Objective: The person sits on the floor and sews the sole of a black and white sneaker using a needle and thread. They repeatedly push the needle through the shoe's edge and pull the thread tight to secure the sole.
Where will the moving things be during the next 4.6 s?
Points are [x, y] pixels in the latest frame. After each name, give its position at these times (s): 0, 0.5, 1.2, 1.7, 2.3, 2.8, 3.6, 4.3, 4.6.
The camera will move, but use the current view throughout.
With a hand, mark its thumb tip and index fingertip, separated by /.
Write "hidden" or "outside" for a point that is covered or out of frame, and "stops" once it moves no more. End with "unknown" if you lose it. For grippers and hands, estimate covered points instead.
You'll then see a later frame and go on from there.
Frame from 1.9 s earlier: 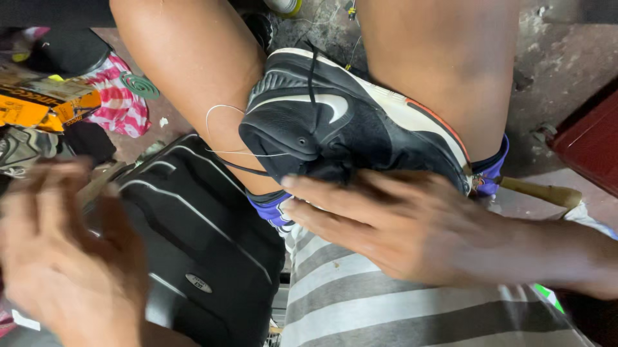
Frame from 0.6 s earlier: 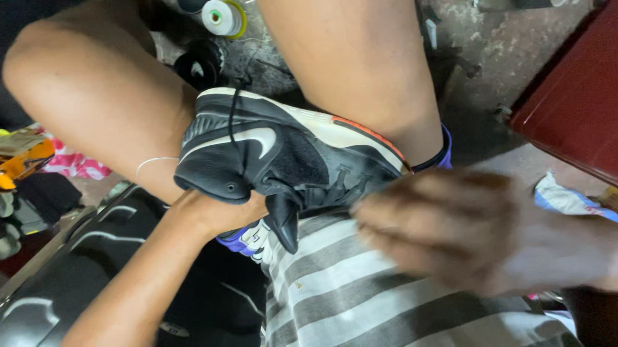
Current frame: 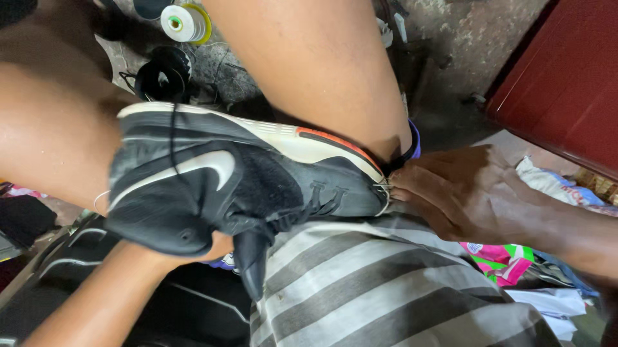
black and white sneaker: [249, 183] [245, 171] [248, 179] [251, 177] [249, 175] [244, 177] [267, 163] [242, 169] [242, 168]
wooden-handled stitching awl: [388, 187] [370, 192] [368, 193] [371, 191] hidden hidden hidden hidden hidden
white sewing thread: [99, 200] [362, 193] [363, 199] [111, 195] [107, 195] [219, 193] [381, 189] [370, 192] [375, 193]
left hand: [250, 220]/[239, 185] [245, 188]/[235, 157] [257, 200]/[252, 170] [264, 192]/[260, 165] [257, 189]/[255, 165] [247, 188]/[246, 165] [372, 238]/[343, 205] [364, 195]/[357, 182] [365, 191]/[361, 179]
right hand: [399, 200]/[399, 181] [395, 199]/[384, 193] [392, 203]/[388, 198] [389, 200]/[381, 186] [382, 199]/[397, 181] [385, 200]/[431, 171] [394, 187]/[435, 170] [385, 190]/[404, 169] [394, 226]/[391, 215]

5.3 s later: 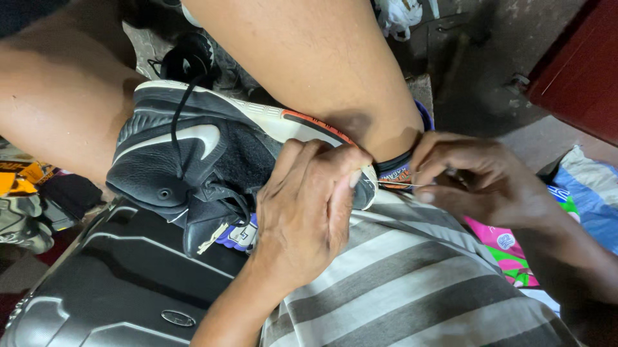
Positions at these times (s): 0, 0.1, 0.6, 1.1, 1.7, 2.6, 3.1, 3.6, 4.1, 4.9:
black and white sneaker: [234, 156] [234, 156] [214, 161] [230, 162] [230, 163] [239, 153] [241, 149] [247, 157] stops
wooden-handled stitching awl: [454, 176] [466, 175] [531, 127] [574, 95] [515, 118] [391, 168] [391, 167] [397, 164] [406, 159] [389, 173]
white sewing thread: [396, 184] [403, 183] [398, 185] [473, 129] [402, 163] [134, 205] [475, 187] hidden hidden [399, 115]
left hand: [355, 172]/[361, 148] [360, 186]/[370, 141] [394, 214]/[365, 121] [404, 225]/[363, 106] [396, 218]/[351, 115] [75, 245]/[83, 262] [194, 227]/[191, 212] [204, 198]/[200, 208] [231, 208]/[223, 183] [224, 186]/[231, 149]
right hand: [420, 200]/[419, 194] [442, 199]/[442, 196] [420, 185]/[409, 162] [530, 97]/[542, 94] [435, 166]/[420, 140] [353, 196]/[355, 145] [357, 194]/[356, 140] [380, 225]/[366, 121] [388, 175]/[398, 187] [446, 123]/[424, 121]

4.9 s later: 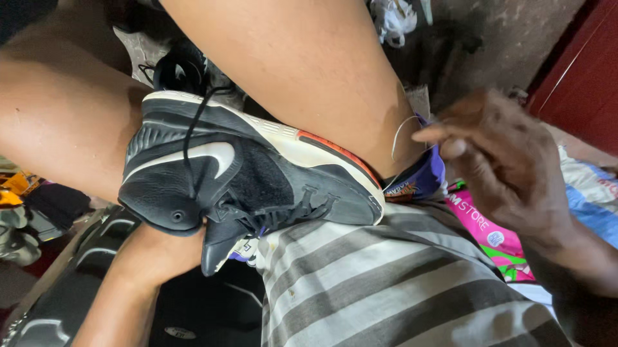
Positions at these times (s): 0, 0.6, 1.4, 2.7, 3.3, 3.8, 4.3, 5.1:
black and white sneaker: [253, 173] [261, 176] [261, 177] [257, 179] [228, 181] [231, 175] [250, 167] [267, 164]
wooden-handled stitching awl: [393, 191] [379, 197] [379, 194] [377, 190] [403, 192] [430, 194] [430, 194] [388, 183]
white sewing thread: [401, 133] [406, 139] [406, 139] [406, 139] [84, 253] [201, 221] [393, 148] [408, 132]
left hand: [226, 204]/[232, 166] [248, 152]/[254, 120] [259, 171]/[262, 139] [249, 188]/[245, 155] [50, 271]/[34, 254] [186, 230]/[179, 227] [226, 220]/[224, 217] [262, 203]/[263, 157]
right hand: [447, 143]/[425, 138] [409, 205]/[383, 189] [422, 220]/[392, 190] [403, 203]/[415, 203] [330, 256]/[313, 219] [243, 283]/[216, 267] [273, 302]/[262, 287] [405, 205]/[403, 178]

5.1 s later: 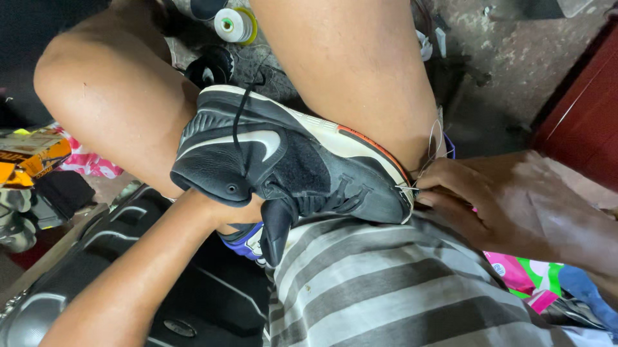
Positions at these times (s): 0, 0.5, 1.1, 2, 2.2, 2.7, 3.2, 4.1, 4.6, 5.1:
black and white sneaker: [292, 164] [289, 179] [288, 177] [289, 174] [288, 175] [284, 177] [298, 172] [291, 168] [283, 166] [293, 168]
wooden-handled stitching awl: [413, 189] [413, 191] [406, 194] hidden hidden hidden hidden [499, 199] [492, 196] [484, 193]
white sewing thread: [435, 143] [433, 143] [435, 146] [435, 141] [436, 142] [432, 159] [426, 157] [425, 205] [452, 125] [473, 130]
left hand: [283, 200]/[289, 156] [281, 204]/[286, 165] [282, 198]/[287, 164] [281, 190]/[288, 166] [277, 188]/[284, 165] [273, 191]/[279, 173] [264, 247]/[252, 230] [403, 211]/[435, 145] [426, 228]/[408, 127] [431, 233]/[420, 118]
right hand: [429, 211]/[427, 186] [425, 211]/[429, 194] [419, 211]/[421, 190] [418, 203]/[422, 184] [415, 202]/[458, 185] [427, 194]/[492, 166] [456, 193]/[508, 177] [455, 216]/[453, 208] [505, 86]/[506, 76] [544, 110]/[535, 84]

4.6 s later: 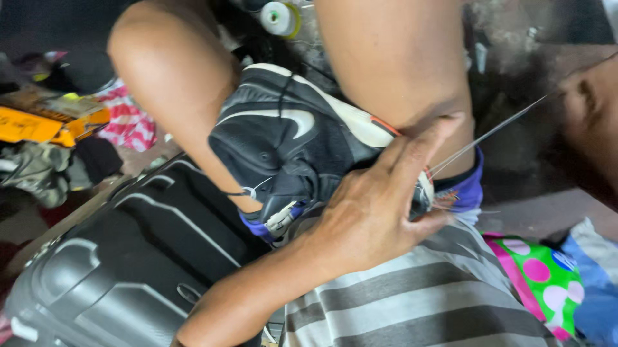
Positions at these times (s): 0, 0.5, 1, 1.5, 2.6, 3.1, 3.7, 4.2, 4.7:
black and white sneaker: [314, 145] [325, 144] [362, 143] [331, 153] [329, 152] [316, 150] [323, 149] [315, 150] [313, 149]
wooden-handled stitching awl: [522, 199] [515, 194] [507, 188] [448, 193] [448, 193] [454, 185] [455, 189] [455, 183] [457, 183]
white sewing thread: [483, 138] [502, 146] [430, 189] [433, 184] [193, 156] [202, 159] [193, 157] [248, 165] [204, 156]
left hand: [450, 222]/[447, 114] [455, 227]/[461, 106] [339, 186]/[356, 180] [266, 201]/[257, 196] [269, 186]/[250, 181] [129, 189]/[132, 179] [274, 183]/[256, 183] [232, 199]/[207, 150] [243, 203]/[252, 184]
right hand: [547, 100]/[549, 91] [586, 128]/[580, 100] [500, 187]/[475, 162] [400, 217]/[415, 164] [403, 217]/[412, 165] [413, 206]/[421, 154] [415, 213]/[423, 158] [418, 203]/[427, 151] [416, 204]/[425, 151]

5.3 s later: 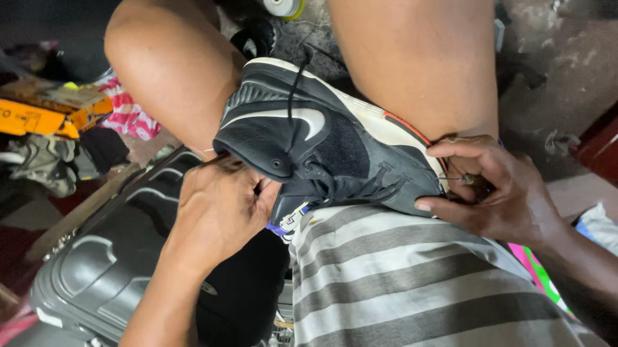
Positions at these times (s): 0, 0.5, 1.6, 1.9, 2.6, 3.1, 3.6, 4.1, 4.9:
black and white sneaker: [328, 143] [342, 137] [332, 148] [320, 151] [334, 147] [324, 152] [317, 155] [317, 157] [328, 158]
wooden-handled stitching awl: [465, 179] [472, 173] [471, 189] [471, 193] hidden hidden [437, 187] [436, 188] hidden
white sewing thread: [208, 150] [260, 176] [480, 148] stops
left hand: [279, 179]/[262, 180] [221, 175]/[213, 153] [302, 169]/[301, 138] [281, 191]/[280, 183] [301, 179]/[297, 167] [306, 175]/[314, 134] [302, 160]/[311, 124] [314, 161]/[322, 131] [324, 165]/[332, 141]
right hand: [426, 204]/[434, 150] [436, 192]/[448, 139] [460, 236]/[461, 133] [455, 211]/[457, 185] [403, 163]/[424, 177] [519, 167]/[502, 157] [465, 204]/[443, 185] [473, 220]/[445, 185] [472, 207]/[456, 183]

